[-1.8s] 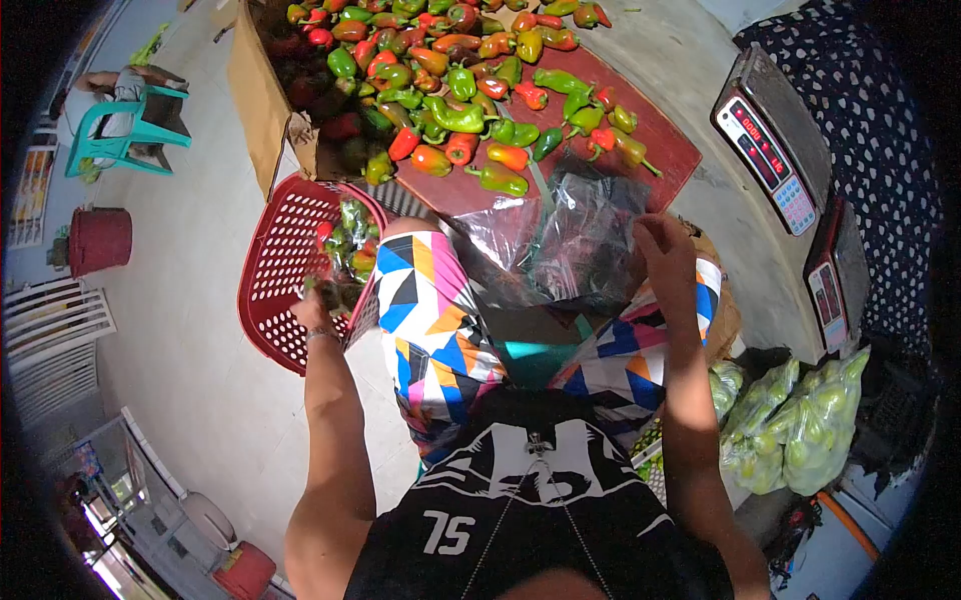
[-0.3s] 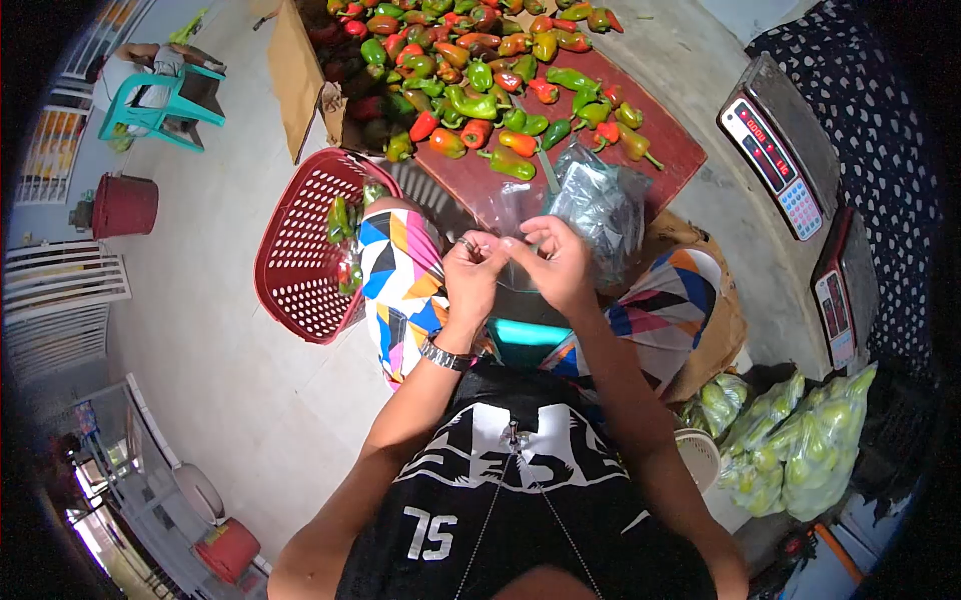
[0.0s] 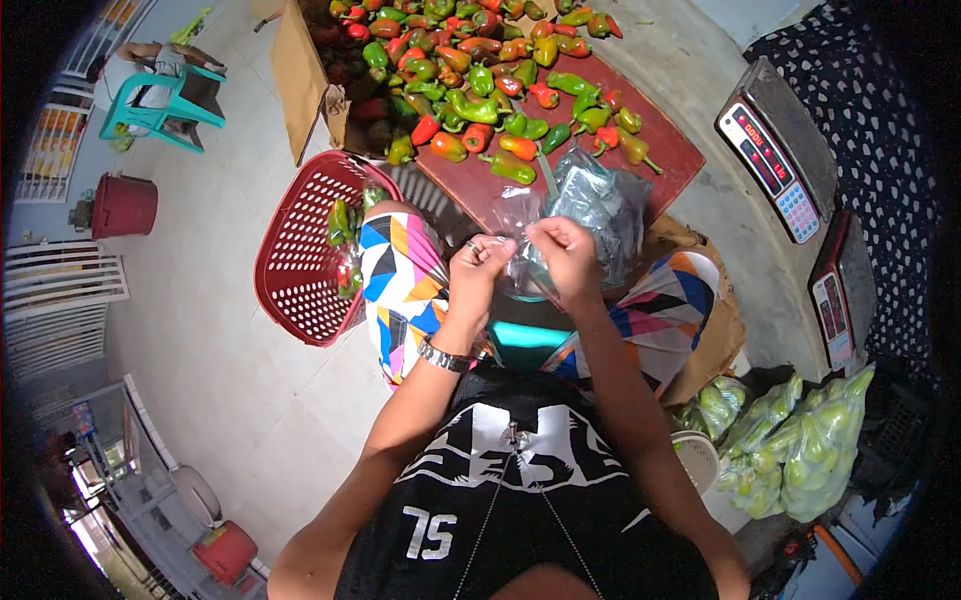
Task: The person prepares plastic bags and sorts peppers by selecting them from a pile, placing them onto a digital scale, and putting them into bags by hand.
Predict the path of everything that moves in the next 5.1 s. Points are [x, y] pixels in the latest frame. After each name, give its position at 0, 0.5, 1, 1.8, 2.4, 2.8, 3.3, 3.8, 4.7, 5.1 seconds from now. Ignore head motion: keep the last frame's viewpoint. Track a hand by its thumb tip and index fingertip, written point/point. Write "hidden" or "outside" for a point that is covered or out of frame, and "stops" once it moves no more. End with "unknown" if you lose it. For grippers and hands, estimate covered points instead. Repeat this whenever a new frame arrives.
empty clear plastic bag: [518, 240] [548, 229] [553, 243] [535, 250] [506, 246] [485, 217] [472, 196] [478, 199] [468, 198] [467, 199]
green and orange pepper: hidden hidden hidden hidden hidden hidden [489, 40] [547, 46] hidden hidden
left hand: [511, 242]/[504, 250] [485, 191]/[455, 182] [537, 239]/[538, 237] [491, 240]/[475, 244] [460, 260]/[491, 219] [438, 240]/[449, 191] [429, 234]/[440, 186] [435, 233]/[446, 189] [427, 232]/[437, 187] [426, 234]/[436, 189]
right hand: [529, 231]/[533, 232] [614, 214]/[612, 212] [579, 217]/[582, 217] [577, 252]/[588, 257] [556, 258]/[532, 226] [503, 118]/[492, 104] [479, 51]/[480, 34] [550, 9]/[545, 26] [503, 65]/[489, 60] [477, 98]/[479, 85]

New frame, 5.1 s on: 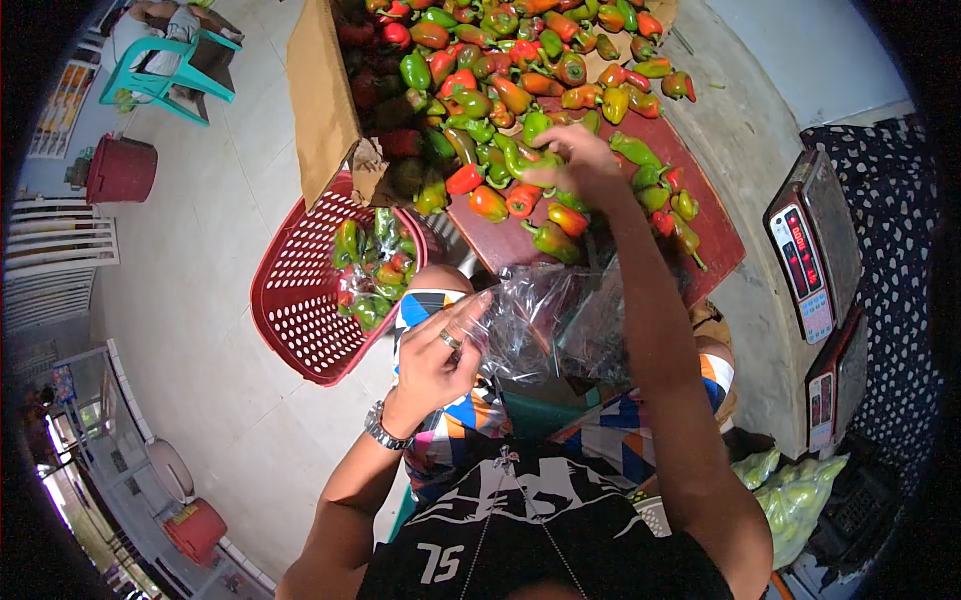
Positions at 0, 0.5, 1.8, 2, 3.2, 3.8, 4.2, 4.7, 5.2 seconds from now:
empty clear plastic bag: [522, 322] [525, 326] [515, 320] [522, 319] [536, 316] [532, 316] [539, 316] stops
long curved green pepper: [530, 163] [605, 135] [843, 231] stops
dark brown pepper: [580, 157] [602, 186] hidden hidden hidden hidden hidden hidden hidden
light green pepper: hidden hidden hidden hidden [604, 137] [577, 143] [557, 149] [672, 173] [756, 257]
glossy green pepper: hidden hidden hidden hidden [542, 152] [519, 141] [563, 109] [716, 178] [794, 271]
left hand: [466, 340]/[486, 298] [468, 340]/[490, 299] [463, 337]/[477, 292] [471, 337]/[487, 290] [476, 338]/[497, 292] [472, 335]/[496, 290] [472, 335]/[498, 290] [480, 341]/[503, 294] [484, 339]/[509, 293]
right hand: [537, 160]/[541, 143] [630, 144]/[595, 142] [874, 233]/[864, 249] [869, 257]/[867, 255] [597, 140]/[593, 126] [486, 181]/[506, 143] [570, 114]/[540, 122] [723, 163]/[699, 162] [796, 259]/[776, 234]

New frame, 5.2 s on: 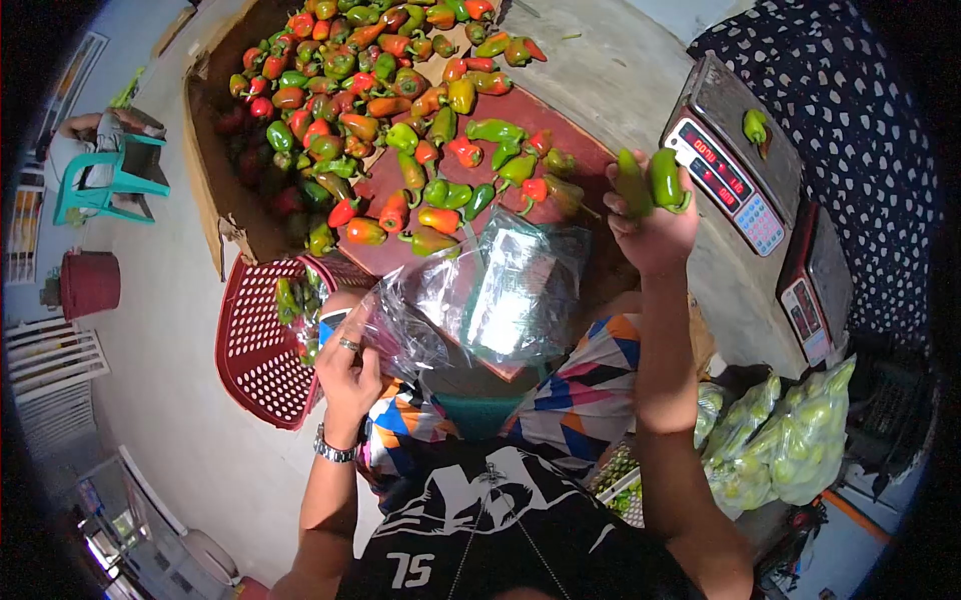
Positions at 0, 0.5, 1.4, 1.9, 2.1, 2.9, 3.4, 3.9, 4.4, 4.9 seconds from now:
empty clear plastic bag: [411, 319] [415, 319] [406, 320] [404, 322] [401, 323] [395, 336] [399, 334] [402, 342] [414, 338] [426, 332]
light green pepper: [632, 184] [753, 196] [770, 170] [776, 159] stops
glossy green pepper: [667, 180] [762, 177] [772, 161] [781, 153] [781, 153] hidden hidden hidden hidden hidden
bright red pepper: [345, 211] [345, 211] [345, 211] [345, 211] [345, 211] [345, 211] [345, 211] [339, 211] [483, 154] [556, 122]
small dark green pepper: [479, 202] [479, 202] [479, 202] [479, 202] [479, 202] [477, 203] [504, 182] [504, 229] stops
left hand: [364, 349]/[369, 303] [363, 351]/[371, 304] [362, 350]/[367, 307] [360, 351]/[362, 309] [359, 351]/[361, 309] [356, 351]/[365, 333] [358, 351]/[371, 331] [363, 351]/[374, 331] [367, 349]/[379, 334] [389, 343]/[403, 325]
right hand: [681, 169]/[638, 151] [769, 168]/[753, 171] [777, 141]/[795, 152] [688, 271]/[690, 263] [635, 304]/[641, 293] [489, 207]/[473, 184] [484, 171]/[493, 163] [342, 219]/[336, 193] [517, 155]/[499, 158] [559, 104]/[578, 87]

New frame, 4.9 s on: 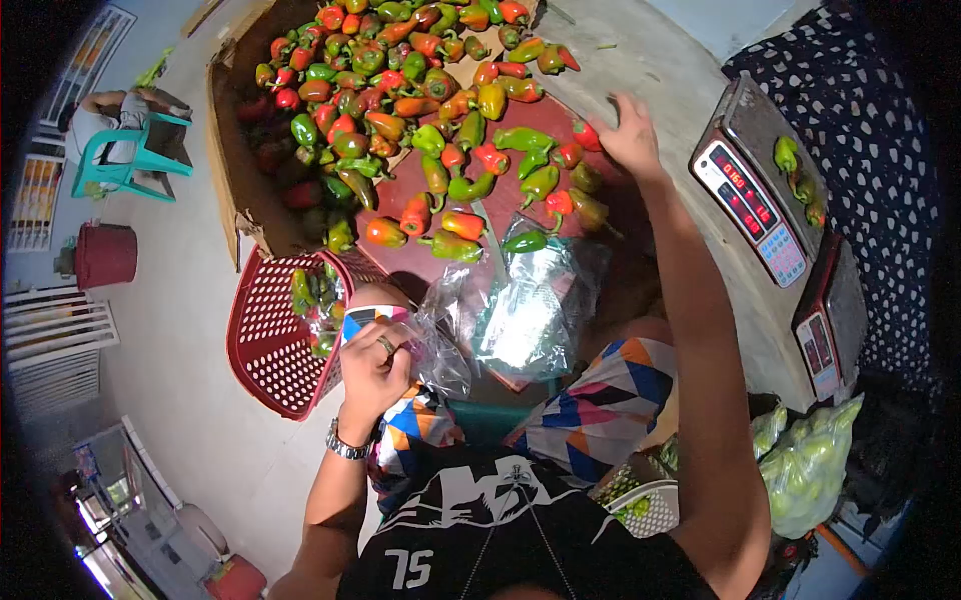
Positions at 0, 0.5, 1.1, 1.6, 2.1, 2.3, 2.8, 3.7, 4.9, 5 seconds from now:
empty clear plastic bag: [438, 342] [435, 345] [431, 343] [432, 343] [430, 342] [431, 341] [431, 339] [429, 343] [426, 328] [426, 327]
long curved green pepper: [785, 153] [785, 153] [785, 153] [785, 153] [785, 153] [785, 153] [785, 153] [785, 153] [775, 141] [742, 128]
bright red pepper: [586, 135] [577, 133] [790, 179] [786, 182] [784, 172] stops
left hand: [400, 350]/[415, 333] [395, 351]/[406, 336] [389, 352]/[394, 343] [389, 352]/[392, 344] [387, 352]/[388, 345] [386, 352]/[391, 344] [385, 353]/[389, 342] [380, 352]/[384, 345] [382, 347]/[391, 321] [383, 344]/[392, 321]
right hand: [590, 117]/[610, 101] [577, 137]/[579, 118] [791, 185]/[802, 181] [784, 190]/[798, 176] [785, 183]/[797, 168] [781, 183]/[795, 169] [811, 211]/[823, 213] [539, 332]/[551, 326] [775, 125]/[795, 129] [768, 122]/[788, 123]

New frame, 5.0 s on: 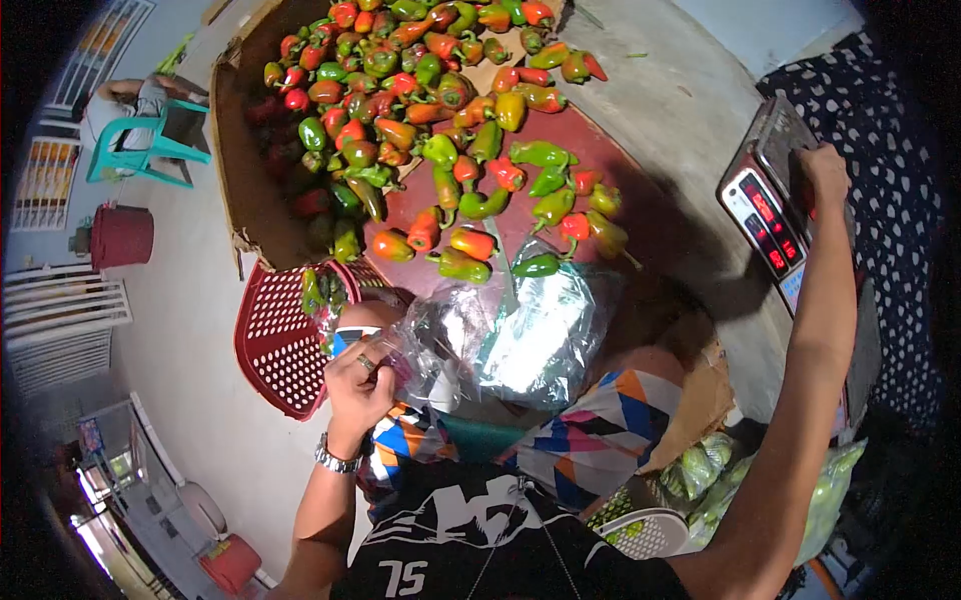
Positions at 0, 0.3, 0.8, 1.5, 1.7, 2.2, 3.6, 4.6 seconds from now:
empty clear plastic bag: [425, 354] [424, 351] [416, 359] [405, 361] [404, 359] [404, 361] [430, 355] [428, 349]
long curved green pepper: [774, 154] [675, 123] [462, 108] [400, 107] stops
plump green pepper: [312, 133] [312, 133] [312, 133] [310, 135] [320, 114] [373, 99] [823, 148] [817, 172]
left hand: [381, 368]/[391, 346] [376, 366]/[388, 346] [373, 371]/[385, 346] [363, 370]/[377, 347] [362, 370]/[375, 350] [361, 370]/[374, 353] [377, 368]/[388, 348] [377, 365]/[384, 345]
right hand: [802, 150]/[822, 152] [805, 119]/[821, 126] [465, 102]/[470, 100] [313, 153]/[305, 121] [318, 115]/[327, 99] [364, 69]/[348, 88] [820, 145]/[831, 140] [772, 237]/[796, 233]

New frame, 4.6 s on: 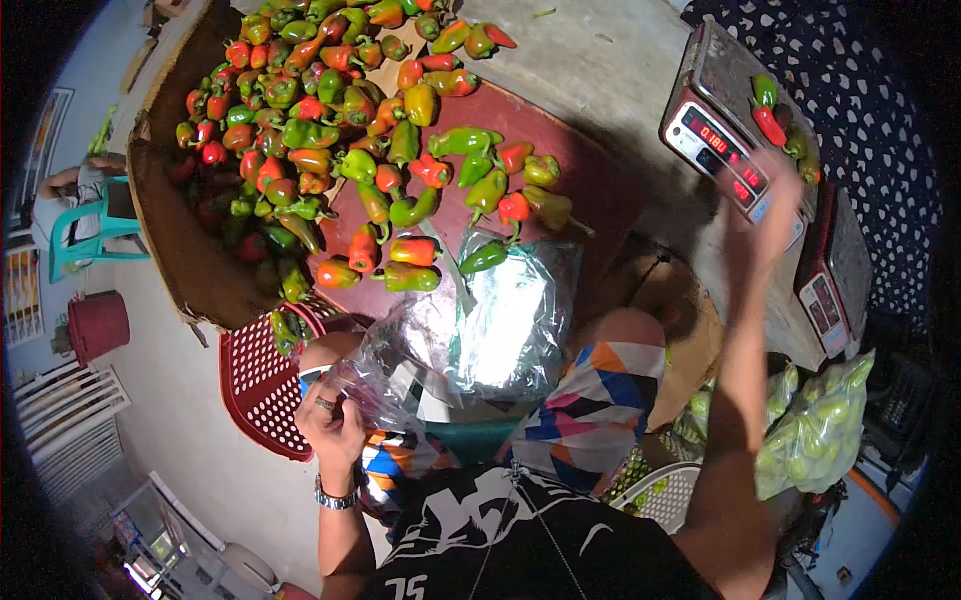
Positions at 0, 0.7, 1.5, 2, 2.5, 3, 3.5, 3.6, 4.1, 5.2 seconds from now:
empty clear plastic bag: [390, 372] [389, 375] [390, 368] [389, 373] [386, 377] [379, 385] [381, 385] [380, 385] [376, 386] [382, 379]
dark brown pepper: [782, 115] [782, 115] [790, 122] [808, 101] [475, 108] [383, 192] [358, 194] [371, 194] [327, 184] [326, 241]
small dark green pepper: [483, 258] [483, 258] [483, 258] [483, 258] [483, 258] [483, 258] [483, 258] [483, 258] [483, 258] [711, 99]
right hand: [727, 172]/[754, 161] [625, 337]/[631, 332] [790, 102]/[806, 113] [800, 73]/[820, 97] [479, 78]/[481, 111] [388, 206]/[395, 203] [370, 177]/[393, 210] [383, 173]/[403, 209] [376, 191]/[363, 178] [699, 113]/[704, 115]

